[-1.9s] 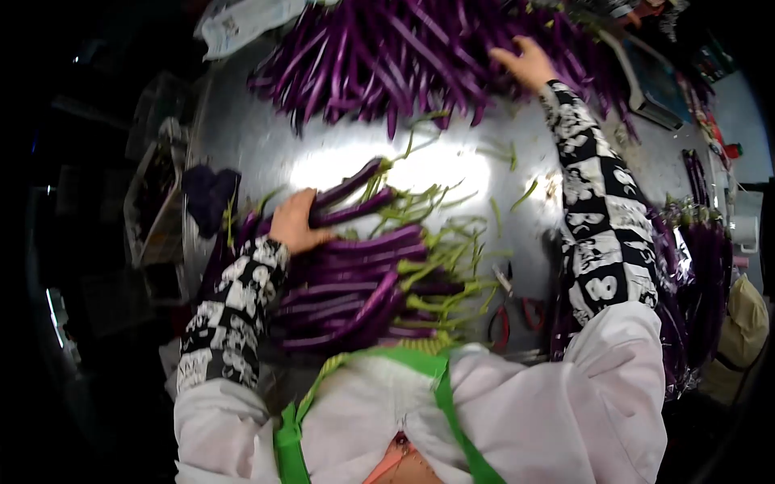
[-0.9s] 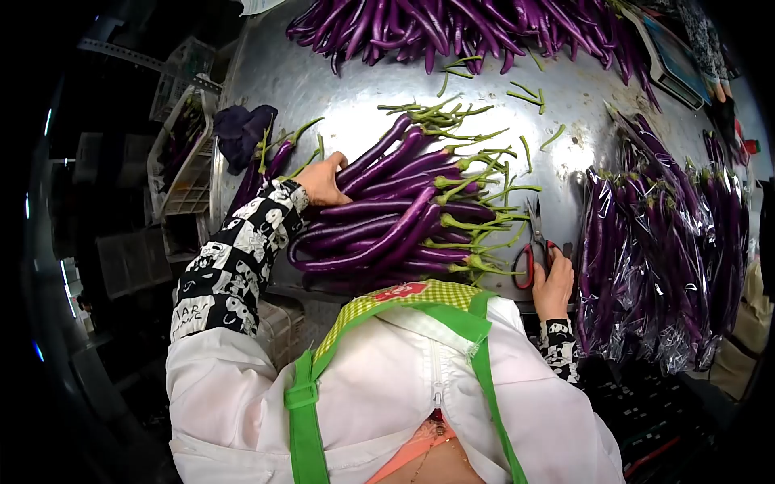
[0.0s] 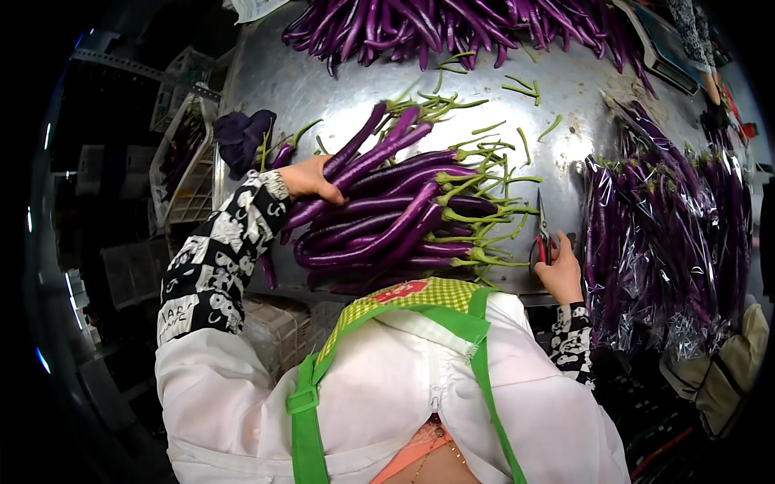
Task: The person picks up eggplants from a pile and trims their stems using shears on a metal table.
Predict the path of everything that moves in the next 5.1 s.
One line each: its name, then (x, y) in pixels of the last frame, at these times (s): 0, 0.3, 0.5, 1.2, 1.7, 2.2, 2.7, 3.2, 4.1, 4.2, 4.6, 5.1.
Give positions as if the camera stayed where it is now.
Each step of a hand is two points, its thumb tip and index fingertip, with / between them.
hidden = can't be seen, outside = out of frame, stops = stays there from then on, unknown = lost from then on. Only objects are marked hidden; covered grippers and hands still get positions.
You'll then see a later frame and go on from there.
red-handled shears: (542, 236) (564, 245) (549, 237) (556, 233) (532, 221) (506, 215) (497, 200) (501, 201) (562, 185) (566, 195) (567, 201) (567, 201)
bunch of three purple eggplants: (357, 157) (312, 129) (319, 137) (348, 174) (344, 176) (361, 179) (365, 190) (358, 180) (327, 152) (315, 138) (378, 121) (453, 3)
left hand: (338, 202)/(354, 176) (290, 196)/(312, 162) (295, 232)/(313, 188) (318, 265)/(342, 213) (333, 260)/(341, 208) (319, 256)/(328, 199) (325, 261)/(337, 208) (316, 241)/(319, 194) (330, 225)/(336, 190) (320, 191)/(338, 169) (383, 139)/(416, 127) (414, 126)/(400, 85)
right hand: (539, 256)/(553, 239) (544, 252)/(553, 240) (533, 235)/(534, 208) (561, 240)/(559, 213) (530, 229)/(527, 205) (519, 220)/(513, 196) (503, 206)/(499, 184) (507, 216)/(504, 193) (555, 193)/(564, 175) (556, 208)/(568, 189) (461, 196)/(493, 137) (434, 87)/(448, 59)

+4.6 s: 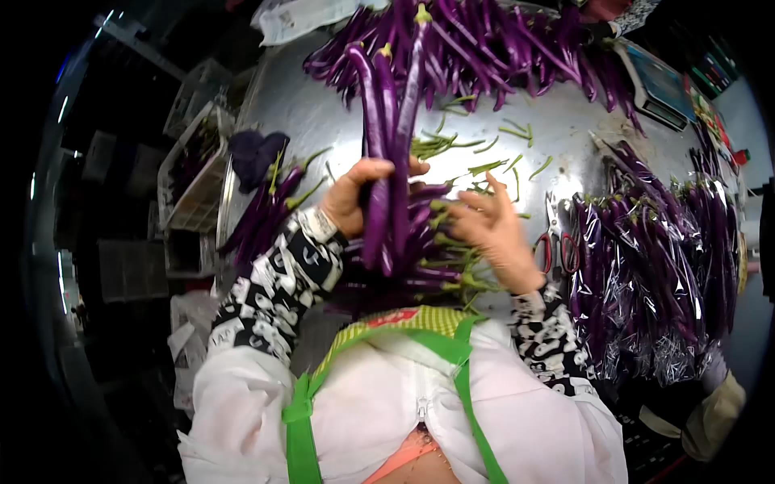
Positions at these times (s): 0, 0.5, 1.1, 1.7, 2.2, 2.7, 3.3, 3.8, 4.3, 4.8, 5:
red-handled shears: (555, 236) (555, 236) (555, 236) (547, 247) (542, 254) (519, 277) (491, 223) (548, 242) (514, 248) (450, 220) (398, 226)
bunch of three purple eggplants: (387, 151) (458, 51) hidden hidden hidden hidden hidden hidden hidden hidden hidden
bunch of long purple eggplants: hidden hidden (390, 205) (395, 217) (395, 221) (405, 221) (378, 217) (342, 179) (313, 159) (344, 171) (343, 166)
left hand: (391, 167)/(419, 159) (417, 158)/(407, 122) (363, 246)/(360, 194) (378, 255)/(382, 217) (375, 266)/(380, 217) (378, 265)/(392, 240) (352, 264)/(370, 246) (319, 231)/(323, 184) (302, 218)/(317, 186) (335, 209)/(359, 194) (331, 196)/(365, 177)
right hand: (453, 219)/(484, 172) (436, 126)/(450, 102) (508, 51)/(512, 48) (531, 272)/(551, 255) (537, 274)/(557, 252) (507, 273)/(518, 262) (475, 227)/(475, 219) (531, 241)/(542, 225) (490, 251)/(496, 231) (420, 226)/(433, 200) (377, 237)/(392, 202)

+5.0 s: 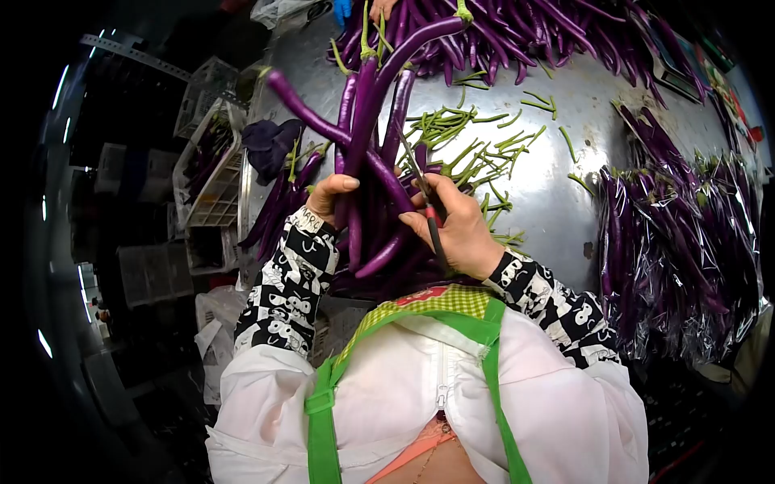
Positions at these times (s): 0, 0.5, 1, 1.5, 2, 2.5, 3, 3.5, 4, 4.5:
red-handled shears: (427, 206) (398, 207) (457, 196) (424, 192) (394, 191) (317, 203) (474, 187) (519, 241) (521, 239) (515, 234)
bunch of long purple eggplants: (363, 145) (372, 157) (371, 165) (365, 151) (262, 173) (222, 202) (301, 189) (350, 202) (366, 205) (368, 207)
left hand: (353, 178)/(387, 156) (367, 170)/(395, 169) (364, 172)/(395, 164) (379, 179)/(396, 158) (287, 191)/(285, 171) (243, 256)/(235, 227) (290, 267)/(295, 215) (323, 265)/(328, 211) (329, 267)/(342, 215) (338, 262)/(342, 213)
right hand: (405, 219)/(420, 181) (380, 227)/(396, 184) (428, 197)/(440, 180) (394, 206)/(410, 179) (371, 210)/(385, 184) (303, 211)/(310, 209) (452, 193)/(462, 179) (501, 248)/(518, 248) (503, 249)/(515, 240) (498, 240)/(511, 243)

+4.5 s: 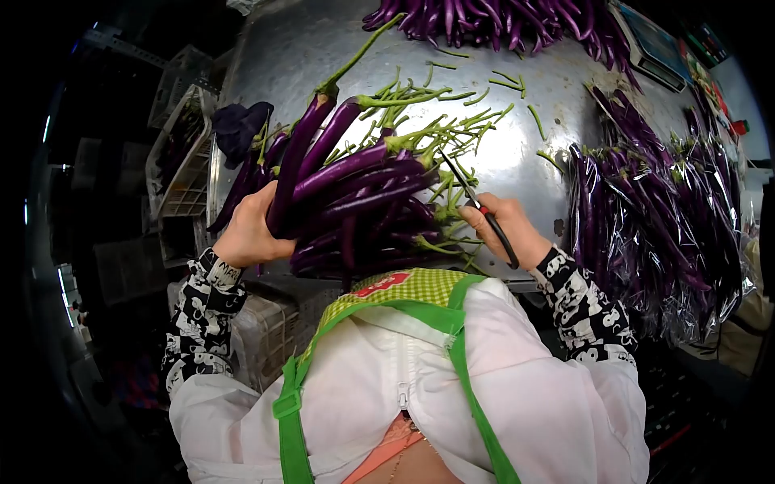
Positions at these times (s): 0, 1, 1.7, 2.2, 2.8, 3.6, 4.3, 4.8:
red-handled shears: (480, 207) (454, 173) (473, 176) (518, 166) (540, 183) stops
bunch of long purple eggplants: (329, 181) (345, 176) (354, 169) (340, 153) (327, 104) outside (463, 17) hidden
left hand: (300, 238)/(304, 188) (306, 235)/(312, 179) (311, 231)/(315, 174) (318, 223)/(329, 172) (329, 130)/(360, 99) (351, 120)/(347, 106) (357, 227)/(336, 177) (300, 179)/(307, 156)
right hand: (462, 213)/(476, 216) (451, 157)/(435, 187) (449, 187)/(469, 166) (502, 154)/(511, 151) (433, 144)/(454, 118) outside (444, 61)/(459, 59) outside

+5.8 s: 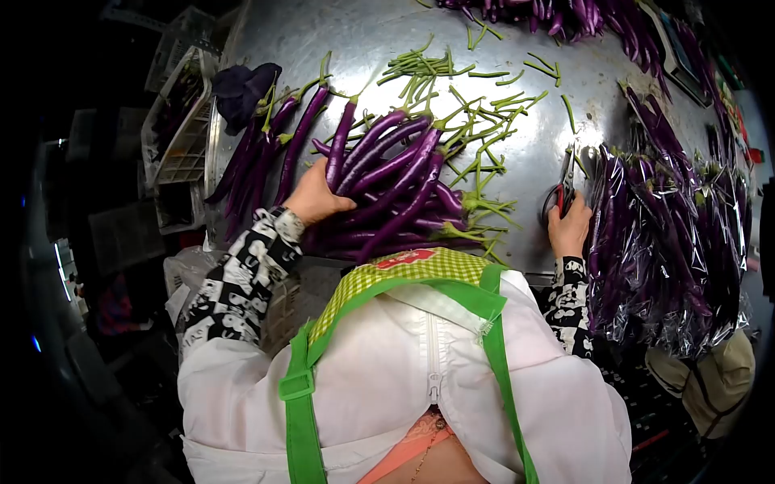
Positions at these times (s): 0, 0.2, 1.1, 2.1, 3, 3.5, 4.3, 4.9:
red-handled shears: (564, 190) (568, 188) (517, 189) (531, 186) (500, 115) (565, 177) stops
handful of purple eggplants: (361, 155) (366, 158) (365, 146) (363, 165) (413, 124) (360, 89) (487, 18) outside
left hand: (349, 201)/(337, 162) (349, 198)/(337, 166) (349, 211)/(340, 160) (324, 226)/(329, 172) (379, 180)/(390, 130) (363, 130)/(360, 112) (425, 24)/(413, 5) (290, 165)/(276, 158)
right hand: (557, 205)/(577, 188) (560, 204)/(578, 187) (495, 202)/(506, 186) (536, 189)/(506, 186) (474, 110)/(491, 135) (558, 195)/(577, 183) (452, 35)/(477, 14) outside

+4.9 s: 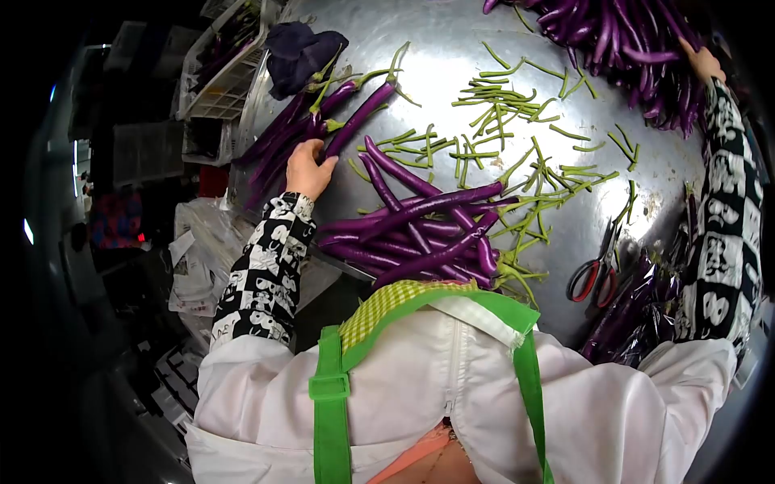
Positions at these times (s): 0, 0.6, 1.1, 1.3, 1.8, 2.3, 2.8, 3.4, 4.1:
long curved eggplant: (426, 206) (433, 199) (457, 212) (462, 204) (424, 252) (417, 262) (437, 172) (423, 180) (423, 180)
slender purple eggplant: (394, 203) (422, 230) (401, 146) (412, 146) (410, 135) (408, 101) (413, 113) (444, 206) (361, 115)
wavy purple eggplant: (424, 188) (424, 188) (437, 130) (442, 141) (443, 135) (420, 143) stops
left hand: (332, 157)/(319, 144) (402, 190)/(423, 179) (371, 186)/(384, 153) (369, 179)/(389, 147) (419, 152)/(404, 150) (378, 160)/(378, 145) (376, 169)/(371, 150) (407, 235)/(423, 208) (352, 146)/(358, 131)
right hand: (679, 42)/(692, 37) (512, 209)/(491, 181) (539, 219)/(537, 206) (537, 223)/(540, 213) (474, 292)/(487, 280) (514, 293)/(523, 282) (550, 190)/(570, 188) (463, 197)/(457, 190) (592, 268)/(609, 265)

